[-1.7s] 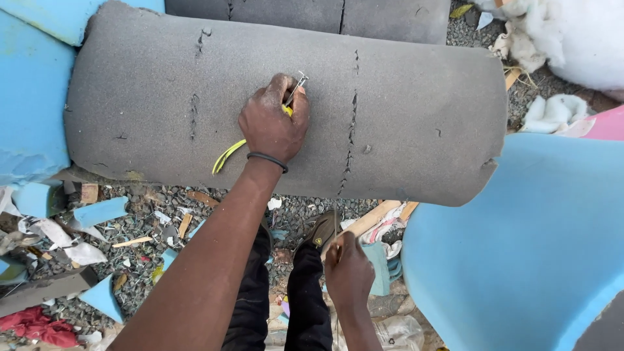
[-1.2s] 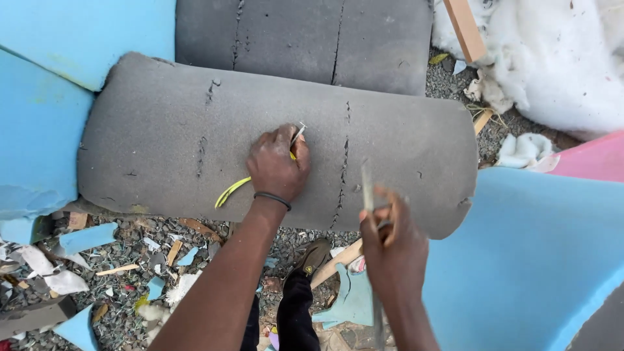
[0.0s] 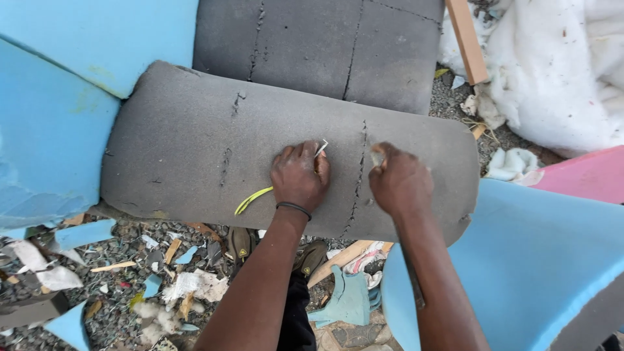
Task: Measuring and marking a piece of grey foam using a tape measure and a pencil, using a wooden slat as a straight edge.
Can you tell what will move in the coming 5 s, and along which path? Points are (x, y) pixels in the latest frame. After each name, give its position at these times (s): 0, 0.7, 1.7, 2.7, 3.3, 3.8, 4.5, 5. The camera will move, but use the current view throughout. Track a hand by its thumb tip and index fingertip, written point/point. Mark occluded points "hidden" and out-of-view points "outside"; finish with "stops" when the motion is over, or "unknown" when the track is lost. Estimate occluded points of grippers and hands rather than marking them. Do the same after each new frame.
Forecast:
yellow tape measure: (314, 156) (206, 151) (164, 128) (168, 125) stops
hacksaw blade: (400, 229) (292, 263) (242, 232) (227, 189) (231, 191) (207, 278) (205, 265) (205, 276)
left hand: (320, 154)/(315, 153) (210, 124)/(210, 130) (188, 125)/(168, 134) (189, 122)/(169, 128) (188, 122)/(169, 129) (186, 123)/(166, 125) stops
right hand: (380, 170)/(376, 148) (288, 258)/(294, 230) (235, 180)/(243, 168) (225, 145)/(226, 135) (227, 143)/(229, 133) (208, 236)/(212, 228) (211, 229)/(216, 227) (207, 249)/(210, 250)

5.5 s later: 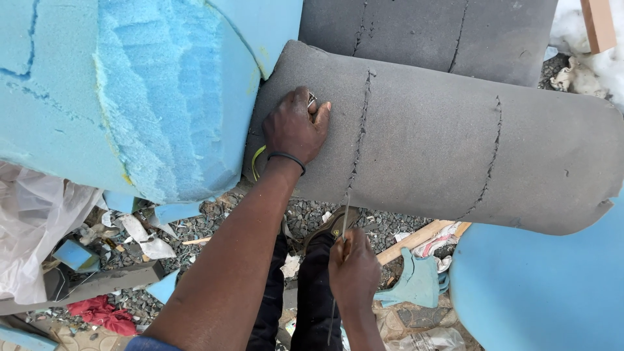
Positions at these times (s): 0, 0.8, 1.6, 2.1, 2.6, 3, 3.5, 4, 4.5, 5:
yellow tape measure: (310, 103) (309, 102) (310, 109) (311, 113) (330, 55) (333, 52) (395, 13) (383, 27) (326, 50) (320, 65)
hacksaw blade: (339, 268) (337, 272) (391, 243) (621, 111) (473, 57) (457, 19) outside outside (446, 47) (439, 53)
left hand: (328, 104)/(308, 103) (324, 102)/(308, 105) (322, 105)/(309, 108) (322, 105)/(309, 111) (342, 44)/(333, 46) (345, 39)/(340, 45) outside/(413, 4) (404, 22)/(401, 28) (346, 49)/(347, 51) (340, 70)/(341, 72)
right hand: (341, 241)/(344, 239) (334, 252)/(336, 249) (396, 207)/(379, 202) (517, 69)/(482, 81) (425, 37)/(412, 38) (420, 1)/(400, 17) outside (453, 15)/(450, 15) (459, 69)/(457, 73) (456, 75)/(454, 78)

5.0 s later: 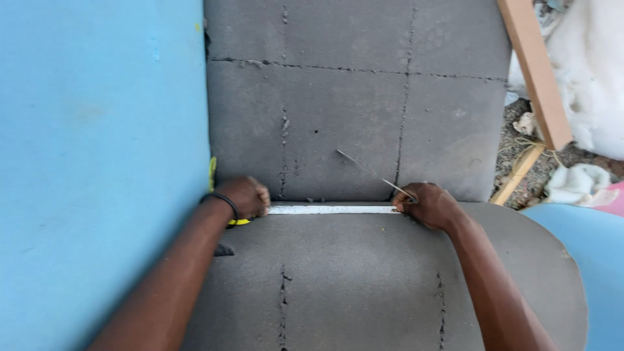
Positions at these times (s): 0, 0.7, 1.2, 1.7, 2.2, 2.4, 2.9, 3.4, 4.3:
yellow tape measure: (241, 214) (246, 216) (249, 217) (249, 216) (252, 216) (252, 217) (248, 216) (254, 207) (255, 191)
hacksaw blade: (376, 175) (423, 159) (351, 185) (347, 189) (363, 194) (364, 193) (354, 205) (353, 207) (321, 181)
left hand: (266, 213)/(269, 210) (268, 213)/(275, 206) (269, 211)/(275, 206) (270, 212)/(272, 206) (272, 211)/(275, 210) (271, 211)/(274, 211) (267, 208)/(271, 211) (274, 198)/(279, 188) (272, 179)/(274, 172)
right hand: (396, 206)/(395, 203) (362, 174)/(341, 178) (291, 204)/(288, 208) (290, 204)/(285, 205) (300, 202)/(297, 202) (303, 201)/(298, 202) (295, 205)/(289, 207) (293, 204)/(289, 205) (285, 189)/(286, 205)

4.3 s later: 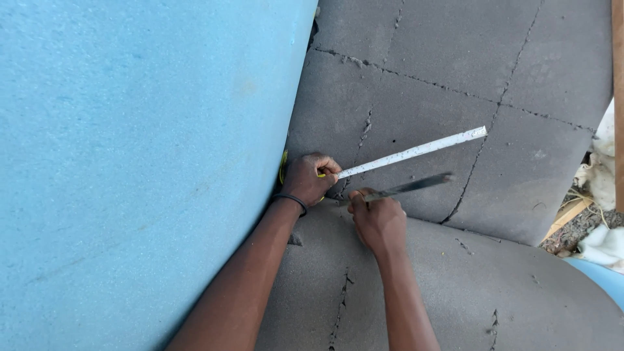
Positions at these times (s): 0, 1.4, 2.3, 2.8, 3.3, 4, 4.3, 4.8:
yellow tape measure: (318, 183) (309, 220) (314, 232) (320, 232) (288, 254) (284, 268) stops
hacksaw blade: (395, 190) (402, 332) (449, 348) (417, 324) (417, 278) (431, 293) (418, 262) (421, 296)
left hand: (338, 175)/(340, 169) (324, 229)/(328, 230) (329, 242)/(335, 241) (330, 239)/(338, 239) (300, 245)/(304, 238) (291, 254)/(295, 250) stops
right hand: (356, 190)/(351, 205) (390, 298)/(360, 285) (432, 315)/(408, 296) (394, 288)/(381, 272) (368, 234)/(359, 227) (371, 247)/(361, 239) (365, 229)/(361, 224) (372, 251)/(363, 240)

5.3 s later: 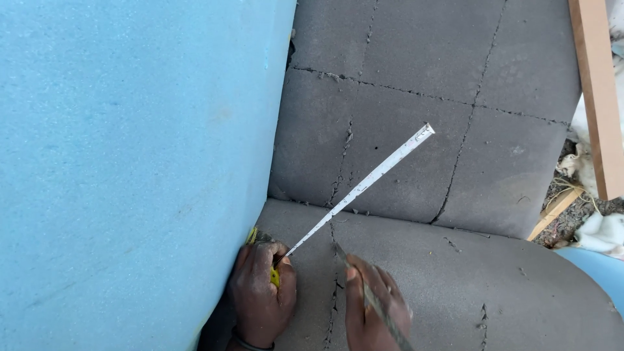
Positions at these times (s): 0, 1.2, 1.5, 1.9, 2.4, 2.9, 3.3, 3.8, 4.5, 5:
yellow tape measure: (275, 274) (274, 270) (277, 269) (283, 263) (393, 272) stops
hacksaw blade: (380, 312) (541, 337) (529, 326) (523, 322) (527, 319) (506, 223) (477, 211) (501, 212) (485, 210) (502, 217)
left hand: (282, 259)/(284, 255) (281, 255)/(278, 249) (289, 254)/(282, 245) (293, 249)/(288, 244) (401, 269)/(388, 266) stops
right hand: (351, 271)/(349, 255) (534, 282)/(532, 265) (536, 282)/(531, 264) (529, 278)/(531, 268) (531, 280)/(532, 268) (474, 225)/(455, 223) (452, 217)/(440, 220) (472, 216)/(456, 222) (459, 219)/(449, 229) (472, 222)/(460, 231)

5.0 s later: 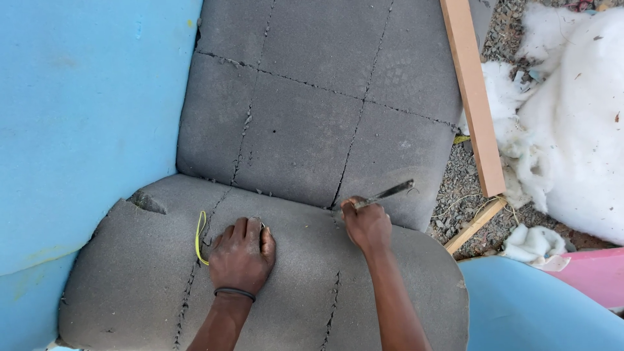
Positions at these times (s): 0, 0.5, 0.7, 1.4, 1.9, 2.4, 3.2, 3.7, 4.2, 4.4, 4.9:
yellow tape measure: (261, 232) (261, 233) (261, 233) (262, 232) (263, 233) (264, 233) (263, 233) (213, 275) (212, 273) (212, 274) (217, 271)
hacksaw blade: (374, 198) (387, 214) (391, 220) (404, 263) (419, 294) (411, 314) (385, 335) outside (365, 306) (365, 347) outside
left hand: (265, 230)/(257, 230) (265, 231)/(257, 232) (265, 231)/(257, 232) (266, 230)/(258, 231) (267, 230)/(259, 232) (268, 230)/(259, 230) (268, 230)/(260, 232) (221, 260)/(213, 271) (219, 261)/(210, 269) (220, 261)/(210, 272) (225, 260)/(215, 265)
right hand: (347, 200)/(342, 210) (353, 212)/(343, 216) (357, 215)/(347, 215) (360, 239)/(348, 237) (366, 257)/(353, 252) (368, 273)/(356, 267) (365, 298)/(356, 285) (358, 311)/(351, 292) (350, 257)/(345, 242) (352, 305)/(349, 285) (346, 339)/(345, 321)

